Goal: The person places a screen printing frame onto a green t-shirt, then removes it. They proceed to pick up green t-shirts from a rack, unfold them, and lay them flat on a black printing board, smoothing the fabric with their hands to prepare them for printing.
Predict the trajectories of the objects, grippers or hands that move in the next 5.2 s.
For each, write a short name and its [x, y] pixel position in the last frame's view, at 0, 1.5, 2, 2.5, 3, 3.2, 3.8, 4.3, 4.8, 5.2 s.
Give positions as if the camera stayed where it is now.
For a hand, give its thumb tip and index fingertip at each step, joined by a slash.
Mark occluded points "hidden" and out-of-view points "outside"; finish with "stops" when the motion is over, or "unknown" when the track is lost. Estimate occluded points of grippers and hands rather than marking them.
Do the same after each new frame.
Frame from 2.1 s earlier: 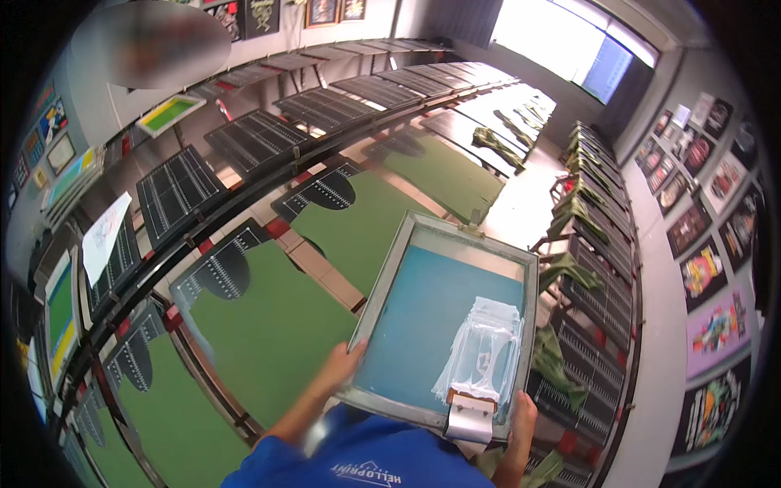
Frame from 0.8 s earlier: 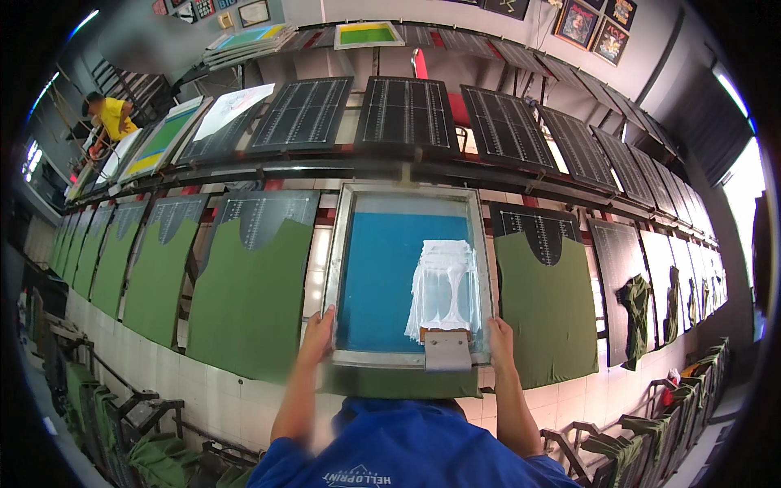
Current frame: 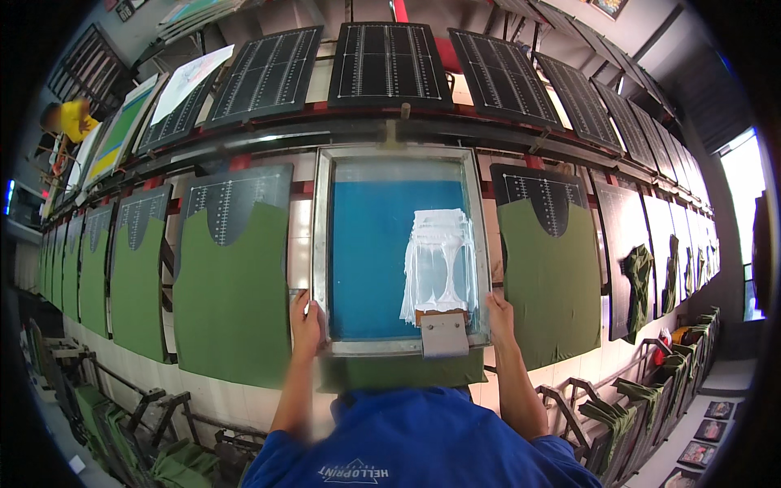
metal-handled squeegee: [443, 333] [443, 237] [442, 324] [444, 247] [442, 330] [443, 264] [443, 324] [453, 285] [246, 308] [246, 308]
left hand: [312, 303]/[310, 292] [433, 337]/[443, 346] [432, 352]/[423, 352] [433, 258]/[438, 253] [430, 341]/[441, 324] [432, 277]/[441, 265] [431, 343]/[441, 324] [441, 300]/[448, 288] [376, 324]/[362, 307] [312, 306]/[304, 304]
right hand: [487, 295]/[480, 296] [458, 248]/[454, 238] [454, 336]/[449, 320] [454, 256]/[447, 250] [451, 337]/[445, 322] [452, 273]/[448, 265] [450, 339]/[446, 323] [460, 297]/[454, 283] [473, 331]/[480, 311] [487, 293]/[476, 301]

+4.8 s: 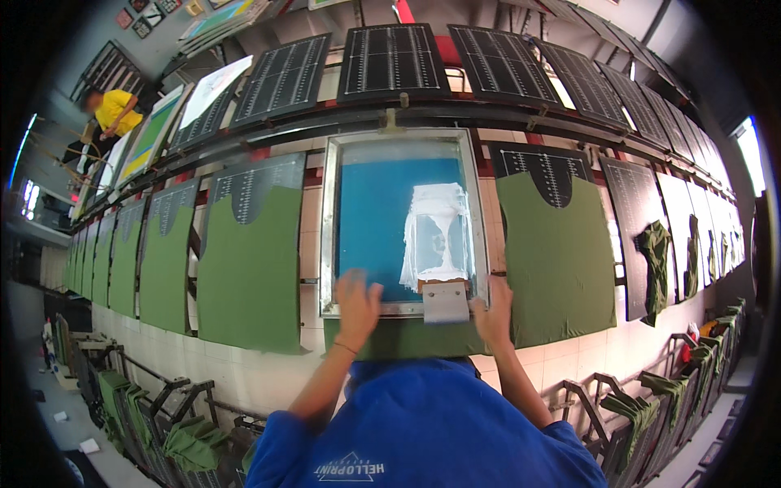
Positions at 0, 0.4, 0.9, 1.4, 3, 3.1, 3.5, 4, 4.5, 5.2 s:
screen printing frame with blue mesh: [404, 222] [400, 224] [336, 216] [248, 209] stops
left hand: [379, 291]/[366, 276] [323, 277]/[316, 278] [264, 278]/[267, 281] [196, 255]/[205, 258] [330, 349]/[334, 345] [333, 351]/[337, 347] [350, 393]/[347, 396] [504, 337]/[490, 336] [619, 336]/[617, 332] [654, 296]/[647, 300]
right hand: [476, 301]/[482, 281] [491, 266]/[483, 276] [453, 275]/[448, 272] [317, 242]/[322, 245] [482, 260]/[485, 258] [483, 260]/[485, 258] [484, 343]/[483, 338] [520, 375]/[517, 375] [590, 380]/[585, 381] [663, 315]/[659, 314]

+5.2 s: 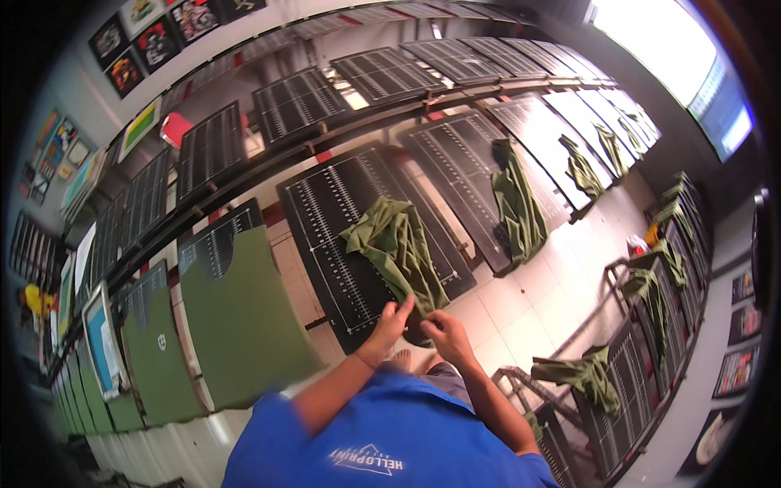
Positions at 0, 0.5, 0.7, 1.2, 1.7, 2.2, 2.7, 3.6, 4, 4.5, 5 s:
green t-shirt panel: [397, 254] [394, 272] [386, 320] [359, 209] [319, 134] [363, 165] [341, 150] [371, 258] [389, 299] [391, 285] [384, 276]
left hand: [410, 301]/[409, 307] [384, 313]/[373, 318] [369, 317]/[346, 325] [167, 207]/[165, 193] [258, 89]/[256, 90] [208, 64]/[216, 64] [212, 109]/[218, 114] [319, 365]/[315, 370] [369, 425]/[365, 432] [331, 234]/[327, 226] [331, 238]/[327, 231]
right hand: [424, 324]/[424, 323] [404, 304]/[393, 298] [419, 292]/[396, 288] [463, 103]/[449, 86] [397, 75]/[400, 41] [427, 97]/[419, 78] [396, 61]/[386, 51] [473, 275]/[460, 268] [481, 328]/[477, 325] [403, 213]/[395, 192] [411, 213]/[403, 193]

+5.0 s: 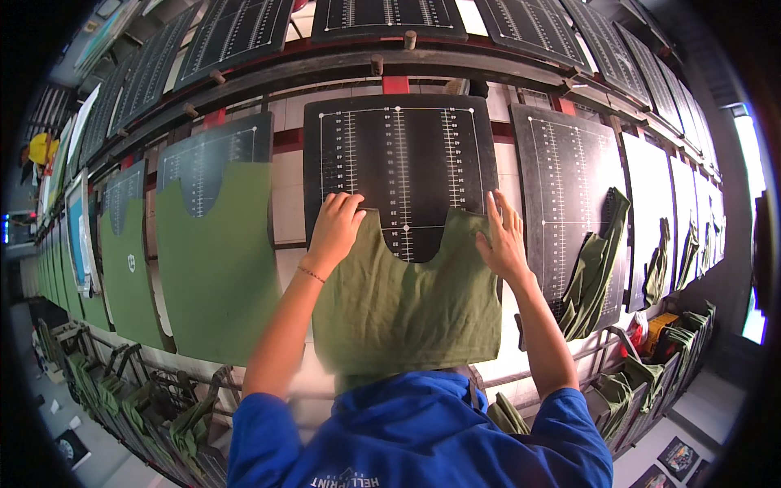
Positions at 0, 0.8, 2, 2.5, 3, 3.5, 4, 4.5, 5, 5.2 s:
green t-shirt panel: [409, 295] [405, 267] [407, 261] [408, 260] [405, 263] [403, 265] [404, 262] [405, 258] stops
left hand: [363, 213]/[361, 201] [342, 163]/[333, 160] [325, 337]/[313, 337] [318, 355]/[312, 363] [316, 302]/[306, 296] [317, 276]/[311, 277] [300, 260]/[295, 260] [329, 165]/[316, 158] [300, 156]/[294, 160] [329, 191]/[320, 179]
right hand: [482, 231]/[486, 200] [477, 154]/[479, 152] [488, 336]/[489, 328] [511, 349]/[513, 351] [506, 281]/[504, 274] [502, 239]/[512, 230] [376, 328]/[366, 290] [346, 319]/[331, 278] [303, 243]/[303, 197] [345, 394]/[336, 386]

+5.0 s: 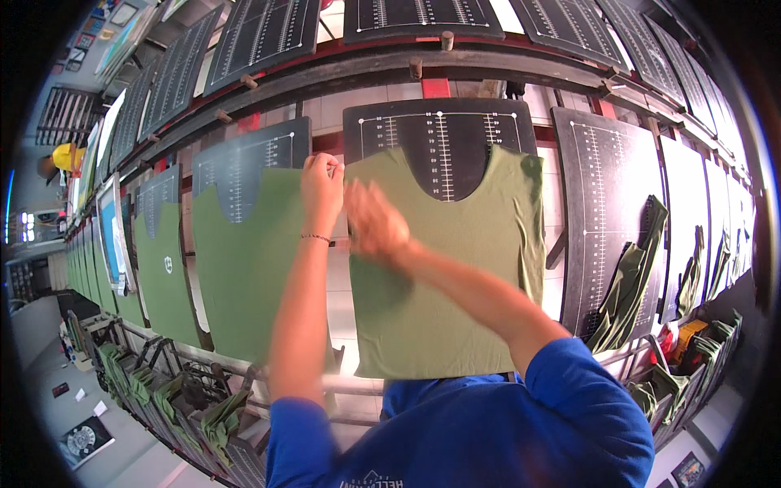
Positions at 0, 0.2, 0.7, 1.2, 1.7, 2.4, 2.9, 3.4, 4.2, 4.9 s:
green t-shirt panel: [442, 268] [447, 268] [452, 268] [453, 266] [458, 273] stops
green t-shirt panel: [631, 278] [631, 278] [631, 278] [631, 278] [631, 278] [627, 283] [660, 322] [688, 161] [603, 268] [608, 282]
left hand: [341, 162]/[335, 166] [372, 199]/[363, 187] [505, 238]/[496, 204] [524, 216]/[510, 183] [466, 334]/[455, 303] [553, 363]/[565, 341] [594, 341]/[596, 330] [718, 257]/[728, 240] [531, 342]/[513, 328] [583, 306]/[574, 298]
right hand: [345, 249]/[345, 203] [382, 396]/[373, 388] [515, 180]/[519, 174] [528, 156]/[536, 149] [492, 200]/[494, 156] [586, 333]/[593, 336] [701, 367]/[700, 365] [748, 183]/[745, 180] [638, 308]/[638, 301] [646, 290]/[649, 285]

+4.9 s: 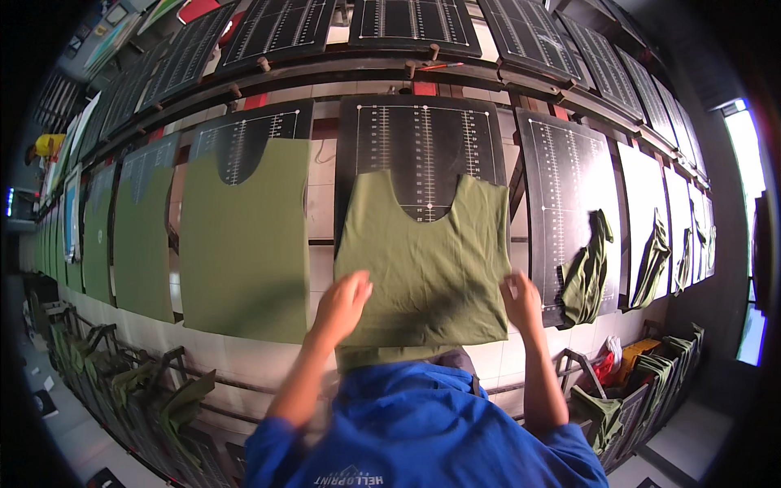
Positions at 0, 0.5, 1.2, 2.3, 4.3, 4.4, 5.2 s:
green t-shirt panel: [422, 268] [422, 272] [423, 247] stops
left hand: [369, 287]/[364, 279] [377, 180]/[377, 176] [379, 143]/[366, 141] [378, 138]/[368, 137] [340, 329]/[331, 327] [342, 334]/[334, 332] [324, 344]/[322, 347]
right hand: [502, 286]/[508, 280] [476, 191]/[477, 182] [482, 148]/[486, 148] [479, 144]/[483, 144] [494, 329]/[491, 333] [495, 333]/[492, 338] [509, 337]/[507, 334]

